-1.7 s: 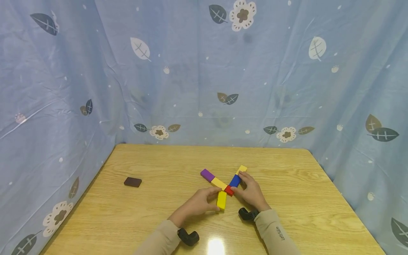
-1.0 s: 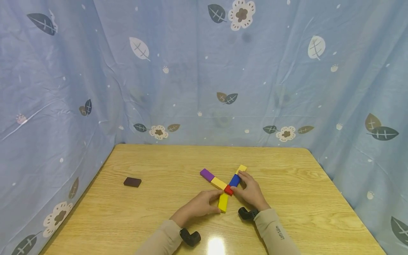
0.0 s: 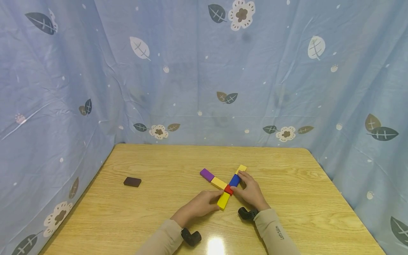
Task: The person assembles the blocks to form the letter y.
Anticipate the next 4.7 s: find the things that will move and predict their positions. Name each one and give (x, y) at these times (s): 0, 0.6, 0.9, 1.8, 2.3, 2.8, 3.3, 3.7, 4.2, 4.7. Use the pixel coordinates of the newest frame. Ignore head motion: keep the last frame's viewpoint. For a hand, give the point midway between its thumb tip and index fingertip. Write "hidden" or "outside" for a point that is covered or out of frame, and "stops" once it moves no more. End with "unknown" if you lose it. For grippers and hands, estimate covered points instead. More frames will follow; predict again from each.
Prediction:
left hand: (224, 200) (224, 201) (220, 201) (202, 197) (171, 192) (141, 188) (131, 186) (127, 187) (127, 185) unknown
right hand: (236, 181) (236, 181) (236, 180) (232, 186) (230, 190) stops

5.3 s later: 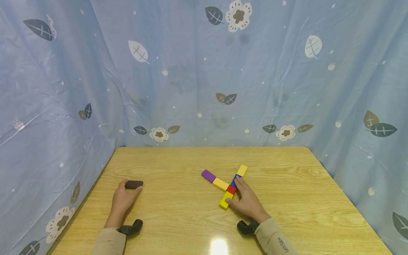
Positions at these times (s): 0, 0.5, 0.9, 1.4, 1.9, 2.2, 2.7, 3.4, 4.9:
dark brown block: (134, 184) (135, 185) (132, 185) (131, 186) (128, 185) (137, 184) (147, 180) (166, 179) (201, 190)
left hand: (132, 184) (133, 185) (131, 185) (129, 186) (126, 185) (133, 184) (146, 180) (167, 179) (202, 190)

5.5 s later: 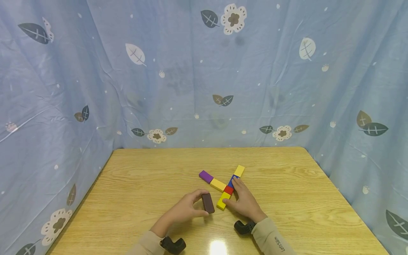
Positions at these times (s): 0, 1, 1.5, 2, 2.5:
dark brown block: (208, 203) (212, 216) (215, 218) (215, 218) hidden
left hand: (210, 203) (216, 216) stops

